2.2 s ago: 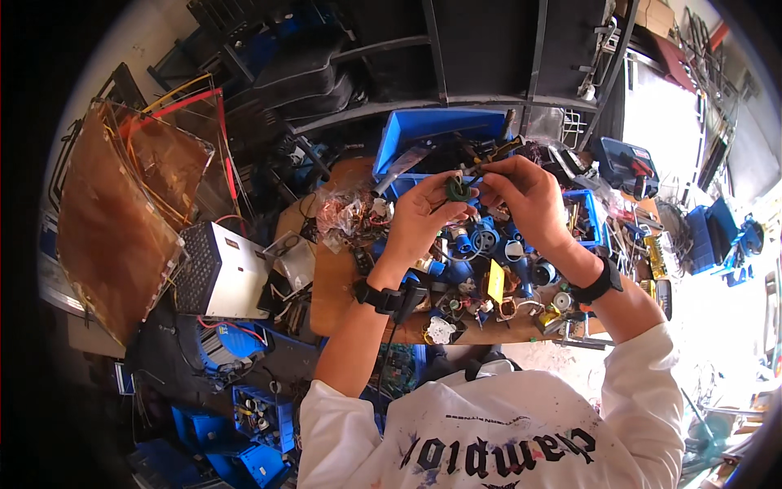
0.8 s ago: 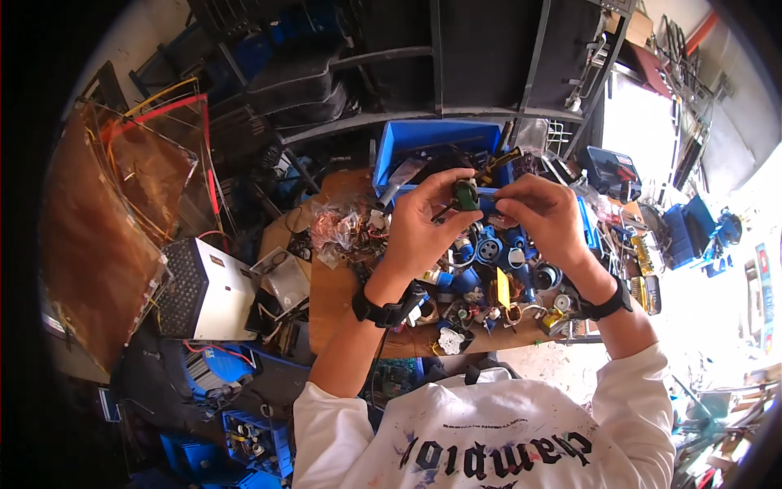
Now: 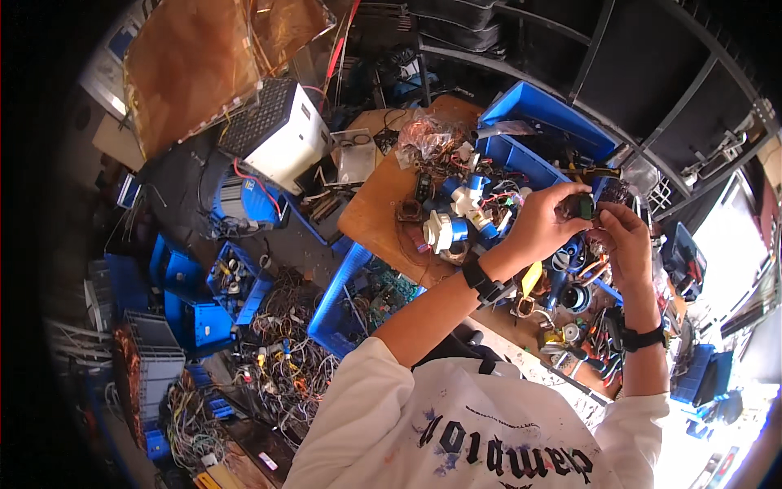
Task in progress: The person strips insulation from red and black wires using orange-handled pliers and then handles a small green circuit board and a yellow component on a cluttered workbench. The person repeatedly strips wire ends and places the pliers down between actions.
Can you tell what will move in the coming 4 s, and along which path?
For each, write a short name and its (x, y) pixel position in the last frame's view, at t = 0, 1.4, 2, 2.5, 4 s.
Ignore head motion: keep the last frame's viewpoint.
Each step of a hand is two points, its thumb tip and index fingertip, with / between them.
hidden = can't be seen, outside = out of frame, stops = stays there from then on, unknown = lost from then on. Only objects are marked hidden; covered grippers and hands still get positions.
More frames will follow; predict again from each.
small green ring cores: (580, 207) (604, 208) (611, 202) (620, 202) (617, 220)
left hand: (588, 222)/(589, 187) (611, 225)/(619, 199) (615, 223)/(626, 183) (624, 223)/(631, 180) (615, 236)/(622, 174)
right hand: (604, 212)/(599, 205) (624, 216)/(620, 208) (644, 204)/(635, 198) (658, 207)/(644, 203) (627, 213)/(625, 204)

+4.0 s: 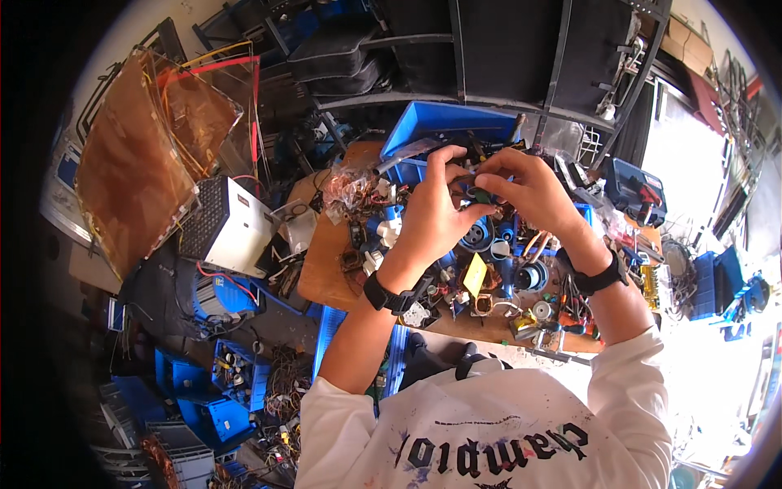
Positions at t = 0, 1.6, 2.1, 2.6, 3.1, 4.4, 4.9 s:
small green ring cores: (479, 194) (480, 171) (460, 170) (456, 167) (501, 164) (374, 175) (363, 161)
thin coil wire: hidden (497, 145) (483, 157) (484, 159) hidden hidden hidden
left hand: (488, 209)/(462, 152) (484, 187)/(475, 161) (462, 178)/(462, 155) (458, 176)/(457, 154) (492, 174)/(495, 158) (377, 189)/(376, 178) (367, 176)/(366, 161)
right hand: (482, 184)/(484, 176) (504, 132)/(499, 132) (504, 141)/(494, 137) (497, 171)/(498, 155) (518, 170)/(518, 162) (407, 170)/(409, 165) (403, 156)/(400, 156)

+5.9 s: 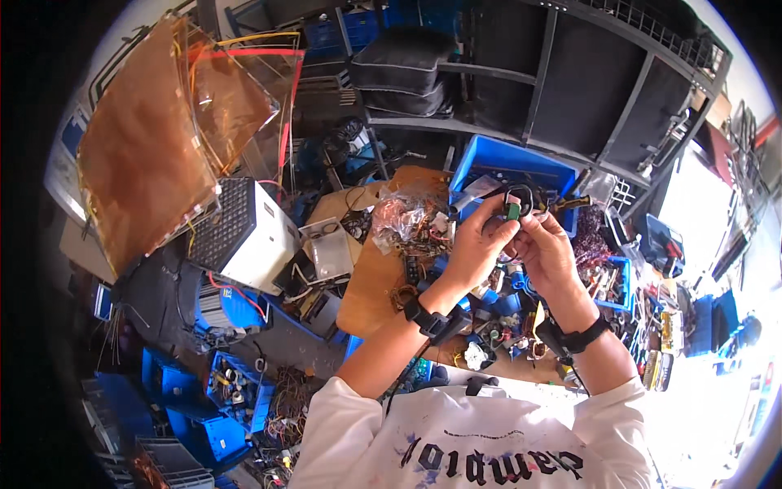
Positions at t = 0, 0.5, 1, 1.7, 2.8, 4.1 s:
small green ring cores: (512, 210) (508, 211) (496, 238) (502, 244) (497, 252) (499, 255)
thin coil wire: (525, 196) (522, 207) (510, 231) hidden (514, 255) hidden
left hand: (515, 223)/(516, 205) (511, 220)/(511, 212) (499, 246)/(495, 227) (505, 255)/(502, 237) (509, 270)/(500, 246) (509, 263)/(506, 245)
right hand: (527, 219)/(529, 219) (535, 227)/(536, 215) (511, 239)/(512, 227) (518, 239)/(522, 236) (524, 256)/(522, 253) (508, 259)/(515, 261)

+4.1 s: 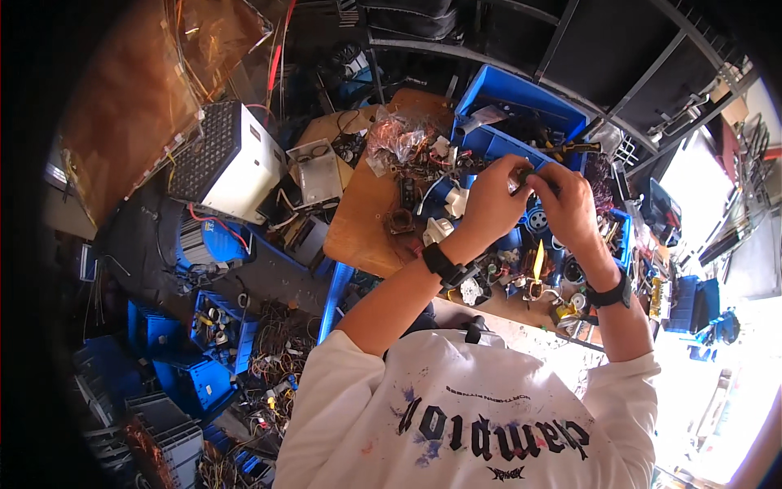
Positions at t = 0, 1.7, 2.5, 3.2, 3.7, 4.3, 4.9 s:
small green ring cores: (520, 176) (472, 159) (424, 153) (330, 180) (369, 203) (381, 197) (383, 198)
thin coil wire: hidden (584, 152) (645, 184) (664, 193) hidden hidden hidden
left hand: (529, 186)/(527, 167) (467, 164)/(472, 155) (416, 157)/(424, 146) (323, 175)/(331, 178) (368, 202)/(368, 203) (377, 208)/(372, 199) (385, 197)/(384, 192)
right hand: (532, 180)/(539, 184) (646, 149)/(643, 153) (688, 187)/(684, 192) (682, 200)/(682, 208) (699, 274)/(699, 275) (607, 301)/(607, 303) (595, 301)/(595, 303)

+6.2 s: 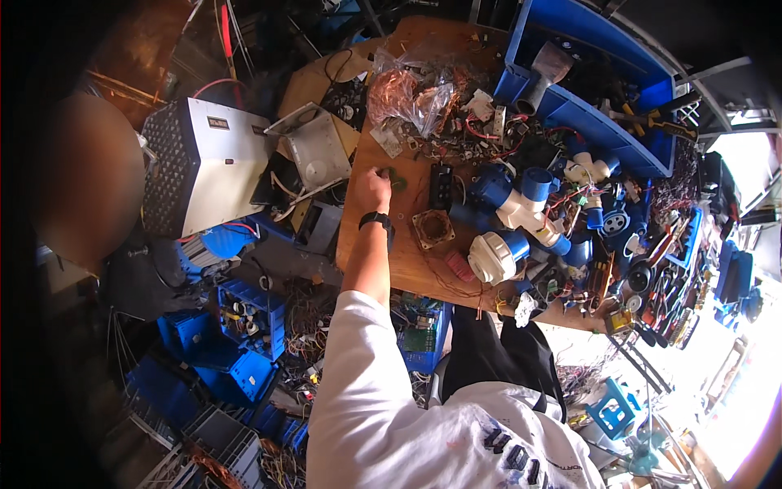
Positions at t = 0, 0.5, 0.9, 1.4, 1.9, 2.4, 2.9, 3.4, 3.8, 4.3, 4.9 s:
thin coil wire: hidden hidden hidden hidden (602, 414) (624, 444) hidden hidden hidden hidden hidden
left hand: (386, 169)/(380, 168) (402, 188)/(394, 171) (392, 181)/(369, 181) (361, 268)/(353, 265) (345, 299)/(336, 294) (364, 293)/(355, 288) (359, 307)/(348, 304) (355, 345)/(341, 339) (372, 320)/(363, 310) (347, 287)/(338, 276) (317, 306)/(306, 297)
right hand: (650, 336)/(648, 332) (649, 336)/(648, 332) (658, 358)/(657, 354) (652, 468)/(652, 462) (606, 415)/(604, 413) (625, 442)/(625, 441) (596, 402)/(594, 400) (594, 401)/(592, 399) (600, 412)/(597, 411) (589, 373)/(590, 371) (589, 270)/(602, 266)

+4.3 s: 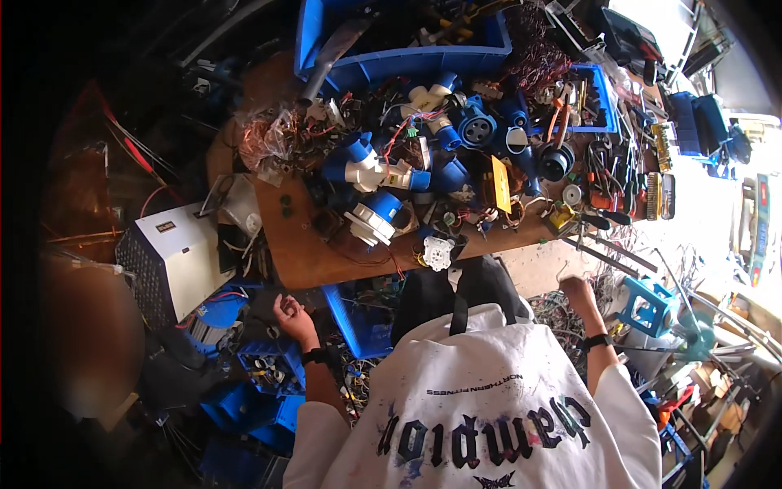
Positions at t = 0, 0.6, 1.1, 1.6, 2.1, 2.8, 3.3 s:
yellow board with coils and leads: (499, 185) (499, 176) (515, 175) (576, 144) (648, 214) (676, 251) (658, 235)
left hand: (292, 300)/(282, 295) (280, 325)/(270, 321) (288, 308)/(277, 303) (419, 248)/(405, 224) (624, 256)/(587, 157) (658, 263)/(613, 156) (600, 238)/(579, 132)
right hand: (563, 285)/(564, 283) (490, 187)/(510, 176) (520, 174)/(523, 155) (590, 156)/(569, 120) (628, 231)/(624, 136) (632, 286)/(676, 177) (599, 290)/(675, 180)

